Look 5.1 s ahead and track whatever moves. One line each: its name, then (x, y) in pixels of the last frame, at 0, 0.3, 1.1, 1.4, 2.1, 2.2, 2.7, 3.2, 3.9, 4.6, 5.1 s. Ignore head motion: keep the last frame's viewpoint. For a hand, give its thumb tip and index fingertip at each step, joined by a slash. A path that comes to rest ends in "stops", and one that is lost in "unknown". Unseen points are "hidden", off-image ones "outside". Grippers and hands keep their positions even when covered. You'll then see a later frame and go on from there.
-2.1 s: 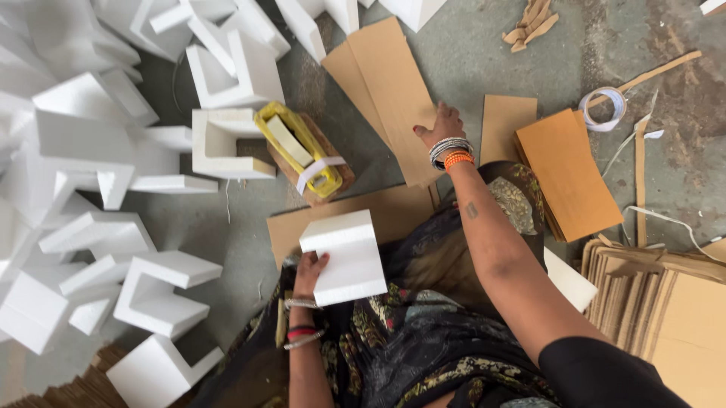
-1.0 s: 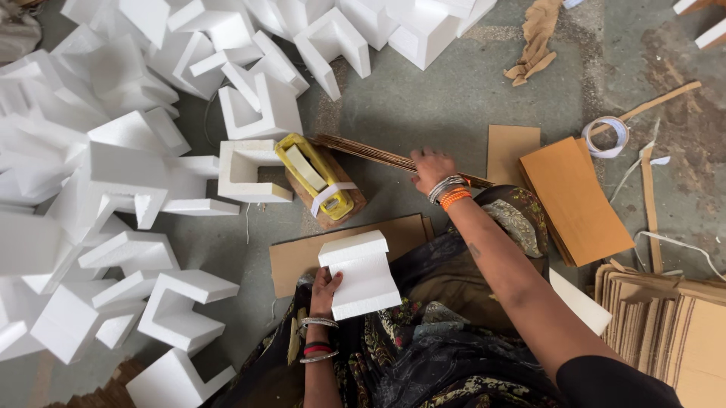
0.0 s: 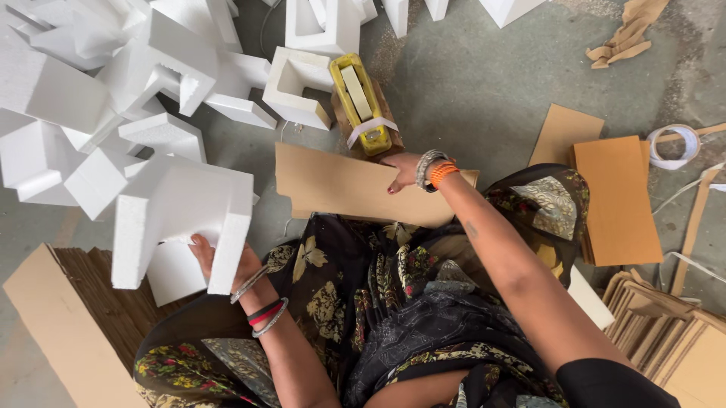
white U-shaped foam piece: (185, 218) (226, 204) (271, 183) (331, 193) (385, 193) (388, 194) (377, 198) (361, 191) (352, 190) (371, 192) (399, 211)
stack of brown cardboard strips: (363, 187) (358, 189) (372, 197) (412, 194) stops
single brown cardboard strip: hidden hidden hidden hidden (323, 185) (323, 185) (323, 185) (323, 185) (399, 191) (326, 178) (336, 186)
left hand: (189, 243)/(193, 222) (228, 230)/(224, 219) (269, 202)/(268, 185) (312, 201)/(310, 194) (298, 206)/(289, 193) (296, 203)/(280, 190) (305, 206)/(285, 195) (296, 198)/(279, 187) (337, 198)/(313, 174) (353, 203)/(329, 181) (386, 207)/(348, 185)
right hand: (390, 193)/(382, 170) (380, 209)/(380, 158) (387, 229)/(353, 194) (380, 195)/(378, 180) (411, 186)/(429, 156) (410, 188)/(434, 149) (389, 188)/(410, 154) (370, 182)/(390, 152) (430, 194)/(449, 170) (399, 201)/(409, 178) (413, 204)/(422, 163)

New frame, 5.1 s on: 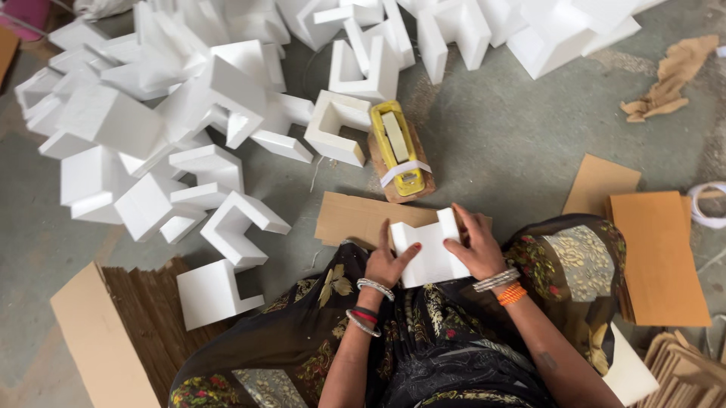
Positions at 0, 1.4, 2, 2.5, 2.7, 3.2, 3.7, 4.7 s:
white U-shaped foam piece: (430, 249) (412, 237) (420, 238) (425, 243) (425, 240) (426, 240) (422, 235) (396, 235)
single brown cardboard strip: (372, 222) (353, 211) (361, 207) (377, 208) (379, 200) (381, 199) (365, 201) (346, 207)
orange paper sheet: (660, 257) (660, 257) (660, 257) (660, 257) (660, 257) (665, 256) outside (418, 262)
left hand: (418, 245)/(381, 220) (397, 221)/(401, 196) (401, 221)/(418, 194) (407, 228)/(418, 195) (407, 226)/(418, 192) (405, 227)/(417, 192) (405, 219)/(408, 196) (412, 218)/(412, 204)
right hand: (445, 243)/(455, 203) (430, 265)/(445, 245) (427, 271)/(444, 257) (652, 219)/(676, 192) (688, 245)/(701, 186) (686, 235)/(701, 199) outside (425, 228)/(418, 217)

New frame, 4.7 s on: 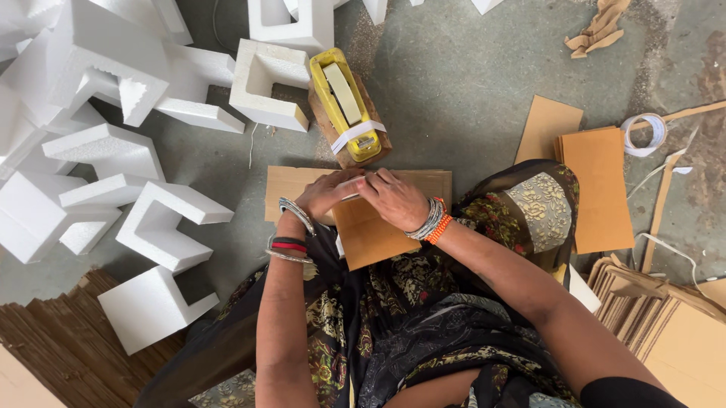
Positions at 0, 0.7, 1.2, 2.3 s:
white U-shaped foam piece: (346, 210) (360, 194) (367, 210) (359, 210)
orange paper sheet: (372, 230) (365, 219) (364, 205) (361, 209)
left hand: (361, 190)/(358, 172) (357, 200)/(360, 168) (352, 197)/(348, 166) (354, 219)/(329, 202)
right hand: (376, 199)/(367, 188) (381, 247)/(375, 233) (365, 217)/(385, 220) (372, 190)/(378, 169)

